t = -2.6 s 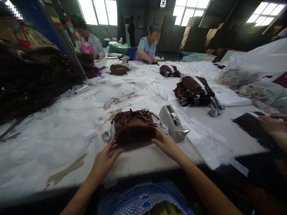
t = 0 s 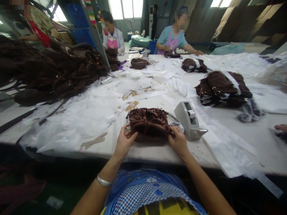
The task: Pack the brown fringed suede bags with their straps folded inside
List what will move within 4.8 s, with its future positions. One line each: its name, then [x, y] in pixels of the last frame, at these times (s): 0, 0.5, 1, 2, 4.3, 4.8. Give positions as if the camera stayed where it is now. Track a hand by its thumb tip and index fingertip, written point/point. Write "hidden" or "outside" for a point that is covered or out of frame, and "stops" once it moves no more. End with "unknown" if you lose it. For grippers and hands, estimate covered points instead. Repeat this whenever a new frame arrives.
brown fringed suede bag: [149, 124] [148, 125] [148, 124] [147, 124] [139, 116] [139, 116]
left hand: [137, 132]/[131, 124] [136, 134]/[133, 132] [134, 136]/[132, 134] [144, 137]/[151, 130] unknown
right hand: [169, 134]/[167, 130] [171, 133]/[169, 132] [171, 135]/[168, 132] [169, 134]/[166, 130] [111, 86]/[110, 86] [145, 73]/[145, 67]

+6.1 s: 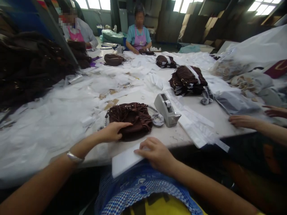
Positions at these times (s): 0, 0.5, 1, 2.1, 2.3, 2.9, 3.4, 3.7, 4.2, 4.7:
brown fringed suede bag: [130, 121] [130, 118] [129, 119] [130, 130] [130, 129] [130, 129] [130, 131] stops
white foam pad: [128, 159] [127, 136] [136, 138] hidden hidden hidden hidden hidden hidden hidden
left hand: [119, 134]/[133, 124] [120, 132]/[135, 125] [131, 139]/[136, 131] [124, 158]/[131, 143] unknown
right hand: [146, 152]/[136, 151] [139, 134]/[135, 132] [145, 138]/[140, 135] [147, 142]/[144, 148] [142, 119]/[138, 121] [135, 114]/[131, 111] [130, 118]/[129, 119] [129, 118]/[128, 118] [129, 119]/[129, 120] [129, 118]/[127, 117]

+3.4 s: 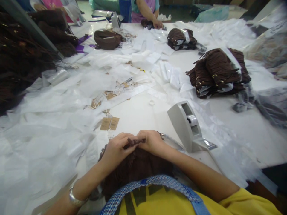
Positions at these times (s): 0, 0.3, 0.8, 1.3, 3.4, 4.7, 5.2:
left hand: [135, 143]/[137, 140] [136, 144]/[137, 140] [135, 145]/[138, 143] [133, 148]/[137, 144] [112, 158]/[111, 157] [137, 156]/[140, 153] unknown
right hand: [136, 143]/[134, 143] [135, 144]/[133, 143] [135, 145]/[134, 144] [134, 144]/[131, 142] [152, 139]/[160, 143] [143, 119]/[137, 117] [131, 72]/[133, 69]

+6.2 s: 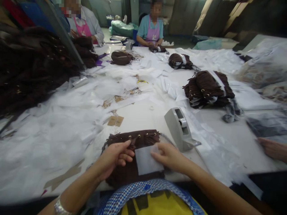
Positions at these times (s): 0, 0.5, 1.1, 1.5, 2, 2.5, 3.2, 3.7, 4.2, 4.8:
small translucent wrapping sheet: [148, 159] [134, 149] [133, 153] [132, 152] [131, 152] [133, 152] [132, 147] [131, 151] [130, 155] [130, 154]
left hand: [132, 141]/[132, 149] [138, 150]/[136, 160] [128, 146]/[131, 150] [132, 147]/[131, 147] [133, 152]/[130, 146] [130, 152]/[133, 148] [130, 155]/[132, 148] [134, 152]/[129, 148] [133, 154]/[128, 148] [132, 154]/[128, 149]
right hand: [150, 154]/[151, 156] [139, 142]/[135, 152] [137, 145]/[136, 154] [140, 148]/[135, 151] [133, 150]/[135, 153] [133, 147]/[136, 152] [135, 145]/[135, 152] [135, 148]/[133, 153] [198, 135]/[194, 134] [208, 146]/[203, 145]

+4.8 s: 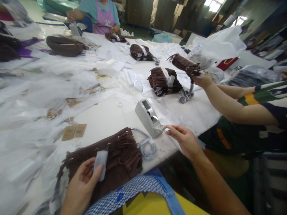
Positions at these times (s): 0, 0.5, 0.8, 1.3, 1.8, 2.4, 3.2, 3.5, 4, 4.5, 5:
small translucent wrapping sheet: [101, 164] [101, 164] [94, 168] [96, 170] [97, 168] [100, 168] [102, 166] [100, 168] [96, 167] stops
left hand: [103, 164]/[98, 159] [103, 164]/[99, 159] [103, 165]/[101, 157] [101, 168]/[101, 160] [101, 167]/[101, 158] [103, 166]/[99, 157] [102, 166]/[98, 158] [103, 167]/[99, 158] [104, 171]/[100, 157] [101, 174]/[99, 157] [103, 172]/[100, 158]
right hand: [170, 128]/[168, 128] [149, 143]/[150, 145] [99, 158]/[105, 163] [101, 159]/[111, 163] [105, 158]/[108, 163] [151, 123]/[149, 120] [168, 131]/[166, 132] [160, 136]/[160, 139] [103, 169]/[101, 148] [103, 169]/[108, 144] [102, 170]/[103, 146]

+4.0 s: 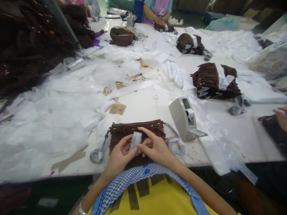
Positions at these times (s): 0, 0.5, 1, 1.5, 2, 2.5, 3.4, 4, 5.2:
coiled plastic-wrapped bag strap: [176, 146] [176, 146] [176, 146] [176, 147] [178, 145] [151, 105] [143, 122] [145, 118] [147, 116]
left hand: [138, 148]/[135, 136] [135, 149]/[133, 136] [137, 149]/[135, 137] [123, 132]/[123, 125] [146, 128]/[143, 129] [146, 135]/[147, 133] [142, 129]/[145, 128] [141, 123]/[141, 125] [139, 118]/[144, 111]
right hand: [139, 147]/[138, 129] [137, 146]/[143, 128] [137, 146]/[139, 128] [181, 140]/[182, 141] [188, 144]/[190, 145] [148, 101]/[145, 95] [146, 124]/[138, 121] [147, 113]/[145, 115] [157, 108]/[154, 112]

